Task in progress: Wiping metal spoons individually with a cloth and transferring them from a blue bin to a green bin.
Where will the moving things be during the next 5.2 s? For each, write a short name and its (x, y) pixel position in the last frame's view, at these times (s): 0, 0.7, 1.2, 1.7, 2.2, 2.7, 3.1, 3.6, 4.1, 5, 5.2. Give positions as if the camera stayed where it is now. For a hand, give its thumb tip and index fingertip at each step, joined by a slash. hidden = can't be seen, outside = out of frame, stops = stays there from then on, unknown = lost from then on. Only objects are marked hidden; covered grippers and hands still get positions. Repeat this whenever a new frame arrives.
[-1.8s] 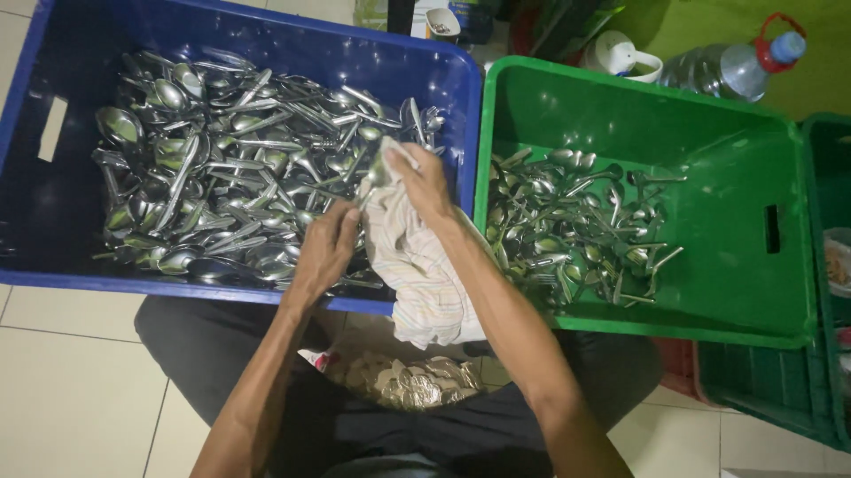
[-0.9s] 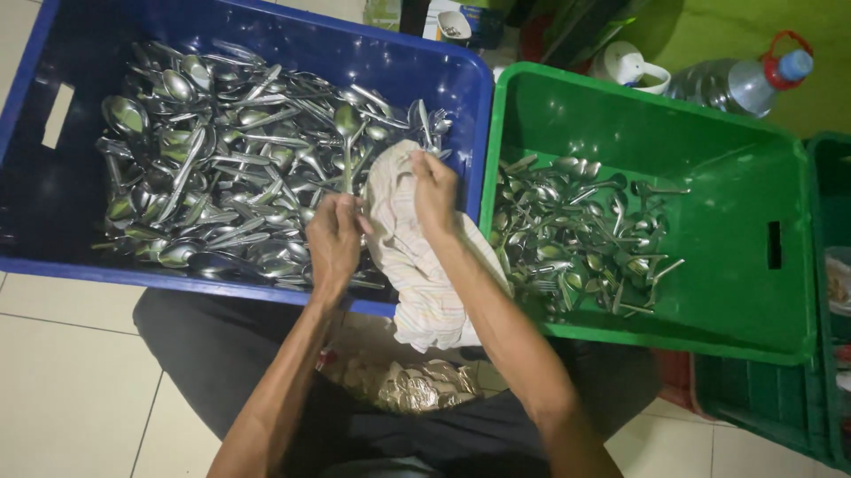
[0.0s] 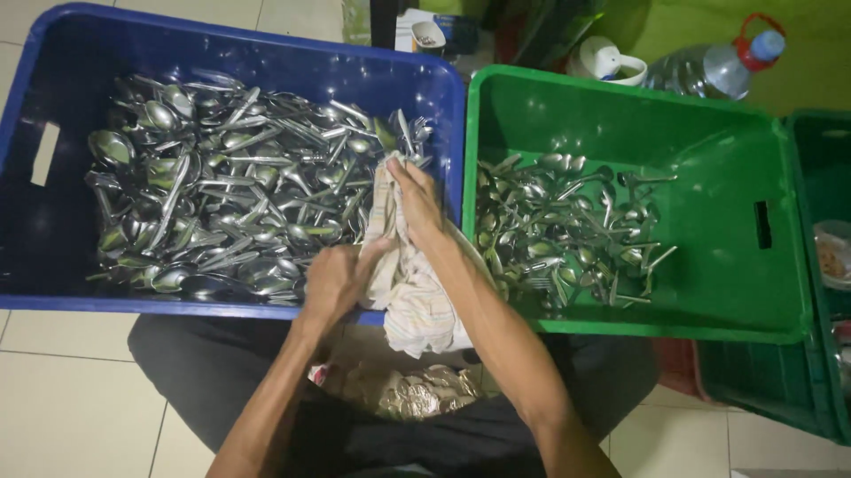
white striped cloth: (415, 279) (400, 290) (430, 290) (410, 294) (406, 273) (409, 276) (418, 285) (415, 279) (411, 279) (431, 279) (430, 282)
metal spoon: (394, 166) (305, 196) (396, 121) (322, 167) (328, 183) (337, 179) (338, 205) (334, 210) (355, 205) (315, 202) (275, 211)
left hand: (383, 247)/(360, 285) (242, 138)/(287, 131) (400, 243)/(403, 215) (331, 164)/(361, 165) (347, 193)/(352, 191) (358, 197)/(363, 203) (332, 213)/(353, 220) (329, 227)/(346, 231) (353, 222)/(369, 219) (311, 186)/(336, 190) (235, 169)/(267, 176)
right hand: (377, 158)/(378, 159) (327, 216)/(323, 217) (399, 158)/(396, 156) (351, 214)/(333, 193) (377, 181)/(380, 156) (375, 209)/(374, 195) (350, 192)/(350, 174) (373, 176)/(379, 159) (375, 156)/(367, 156) (336, 233)/(332, 225) (337, 236)/(326, 228)

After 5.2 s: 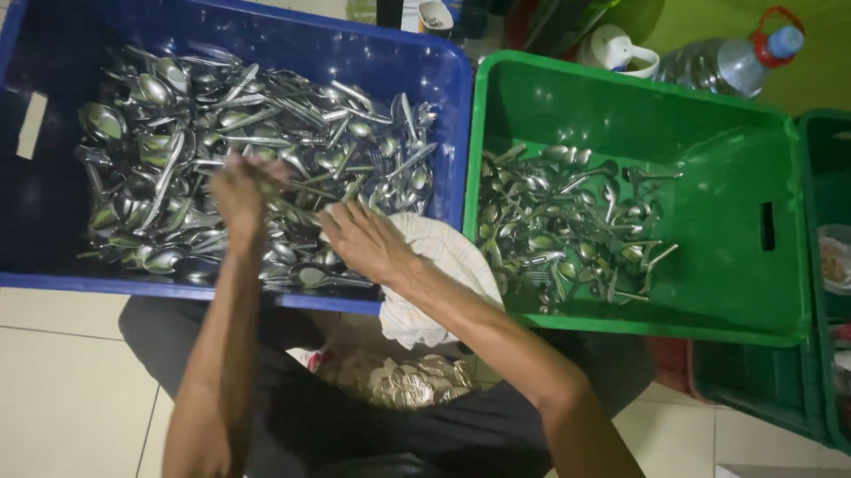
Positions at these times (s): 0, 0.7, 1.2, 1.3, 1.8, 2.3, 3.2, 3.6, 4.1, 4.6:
white striped cloth: (432, 275) (429, 278) (426, 280) (426, 280) (415, 265) (421, 272) (411, 267) (414, 277) (409, 264) (403, 261)
metal spoon: hidden hidden hidden (317, 188) (321, 191) (341, 197) (322, 210) (336, 193) (348, 194) (319, 166)
left hand: (236, 152)/(269, 161) (413, 142)/(411, 141) (342, 161)/(349, 140) (317, 204)/(321, 197) (314, 213)/(320, 225) (337, 211)/(345, 228) (317, 212)/(333, 222) (327, 209)/(333, 226) (340, 214)/(337, 227) (327, 196)/(341, 201)
right hand: (340, 225)/(329, 216) (333, 261)/(351, 249) (355, 258)/(362, 256) (354, 257)/(358, 260) (399, 152)/(398, 137) (362, 163)/(362, 159) (396, 147)/(396, 133) (353, 167)/(341, 156) (382, 152)/(365, 144) (379, 160)/(381, 154)

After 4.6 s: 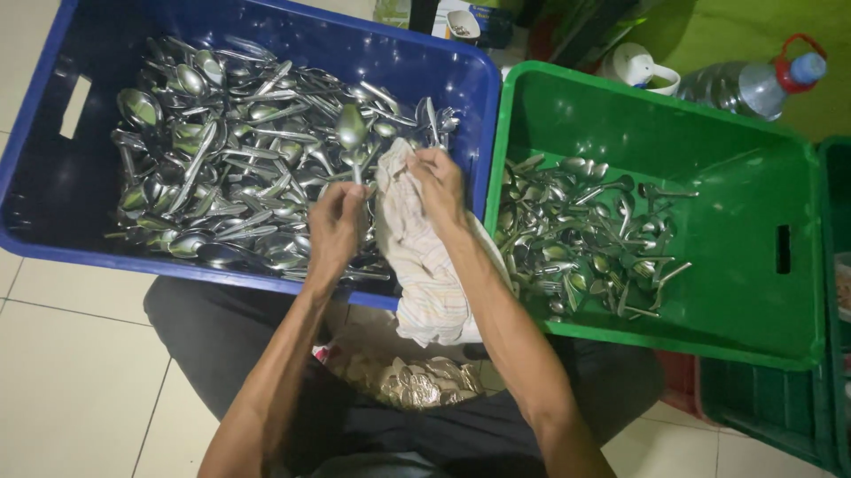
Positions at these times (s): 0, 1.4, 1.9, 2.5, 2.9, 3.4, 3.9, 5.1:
white striped cloth: (425, 259) (428, 274) (422, 277) (428, 279) (430, 268) (429, 264) (426, 259) (442, 272)
metal spoon: (355, 159) (366, 159) (327, 160) (295, 142) (360, 171) (350, 187) (367, 192) (280, 157)
left hand: (360, 189)/(373, 196) (349, 133)/(378, 145) (288, 106)/(299, 112) (291, 134)/(318, 131) (342, 179)/(365, 177) (347, 194)/(360, 188) (363, 196)/(354, 188) (227, 118)/(259, 111)
right hand: (410, 158)/(411, 153) (363, 178)/(357, 176) (355, 184)/(355, 189) (365, 212)/(361, 206) (385, 170)/(376, 154) (408, 152)/(406, 139) (419, 147)/(428, 136) (357, 233)/(348, 206)

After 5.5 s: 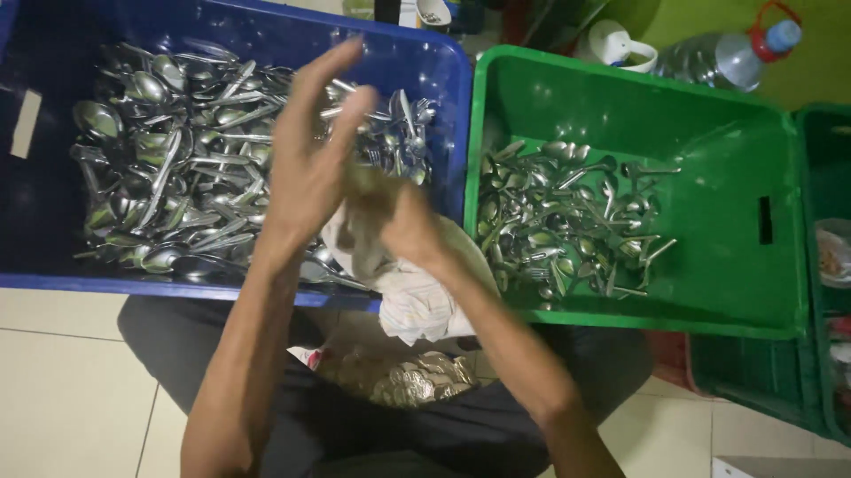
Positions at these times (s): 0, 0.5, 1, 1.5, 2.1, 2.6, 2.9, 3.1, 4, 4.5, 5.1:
white striped cloth: (406, 272) (537, 186) (471, 185) (441, 236) (436, 235) (433, 235) (439, 238) (447, 235) (442, 242) (452, 243) (450, 238)
metal spoon: hidden hidden hidden hidden hidden hidden (296, 158) (326, 162) (336, 182) (330, 185) (336, 183)
left hand: (370, 102)/(360, 49) (501, 332)/(493, 307) (483, 240)/(476, 186) (264, 190)/(267, 174) (260, 186)/(256, 164) (289, 164)/(292, 143) (293, 163)/(293, 165) (307, 175)/(327, 192) (317, 192)/(335, 212) (326, 197)/(336, 207) (327, 202)/(336, 213)
right hand: (358, 196)/(350, 190) (615, 107)/(608, 107) (495, 29)/(471, 13) (397, 123)/(402, 102) (396, 135)/(392, 114) (400, 135)/(394, 118) (401, 131)/(393, 116) (387, 132)/(376, 116) (380, 131)/(375, 124) (347, 159)/(349, 154) (363, 131)/(366, 132)

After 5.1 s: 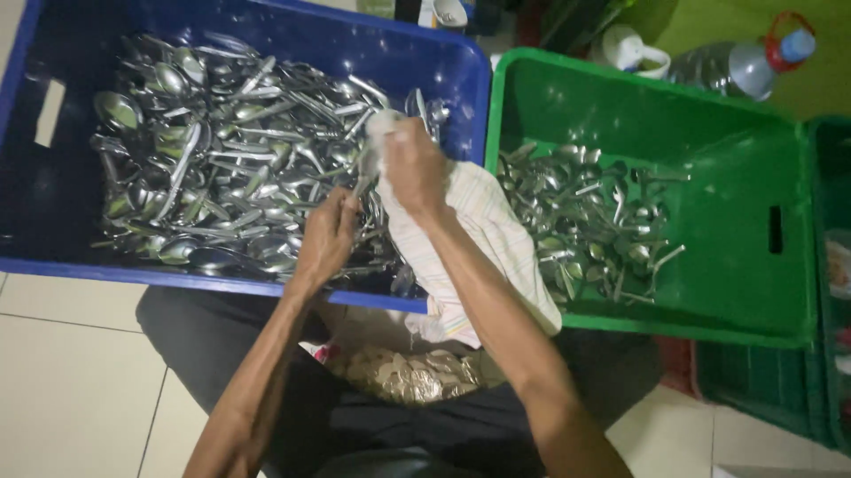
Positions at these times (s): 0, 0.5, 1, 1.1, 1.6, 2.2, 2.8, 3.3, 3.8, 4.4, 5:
white striped cloth: (472, 243) (459, 255) (465, 263) (467, 259) (465, 264) (462, 265) (465, 256) (471, 257) stops
metal spoon: (362, 183) (386, 165) (341, 165) (336, 171) (356, 165) (319, 155) (364, 199) (370, 202) (366, 234) (331, 178) (523, 113)
left hand: (352, 202)/(359, 213) (379, 191)/(383, 220) (318, 132)/(349, 147) (307, 139)/(334, 150) (342, 137)/(370, 154) (317, 138)/(326, 149) (351, 203)/(371, 220) (366, 219)/(371, 217) (357, 171)/(339, 147) (296, 136)/(318, 140) (444, 63)/(431, 37)
right hand: (391, 133)/(394, 134) (377, 170)/(378, 178) (352, 201)/(354, 206) (349, 202)/(358, 196) (347, 190)/(354, 199) (355, 195)/(366, 211) (369, 165)/(377, 161) (385, 154)/(378, 152) (368, 191)/(381, 217) (345, 207)/(339, 168) (349, 235)/(363, 237)

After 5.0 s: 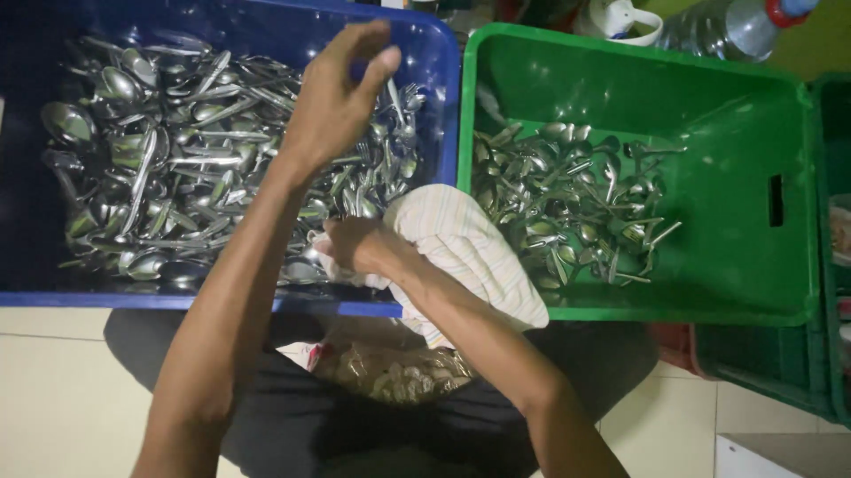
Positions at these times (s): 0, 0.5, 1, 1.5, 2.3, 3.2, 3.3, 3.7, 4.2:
white striped cloth: (455, 259) (450, 266) (455, 257) (443, 257) (442, 261) (444, 268) stops
metal spoon: hidden hidden (312, 168) (322, 201) (321, 204) (293, 205) (281, 207) (282, 174) (330, 144)
left hand: (396, 58)/(384, 29) (343, 121)/(349, 95) (319, 171)/(309, 180) (321, 221)/(318, 222) (338, 214)/(328, 225) (282, 219)/(284, 223) (267, 212)/(271, 219) (272, 178)/(268, 168) (320, 195)/(326, 196)
right hand: (322, 244)/(339, 244) (335, 251)/(342, 257) (337, 173)/(341, 165) (355, 154)/(345, 143) (341, 174)/(338, 170) (320, 237)/(308, 230) (317, 238)/(305, 232) (326, 210)/(321, 207) (353, 174)/(350, 167)

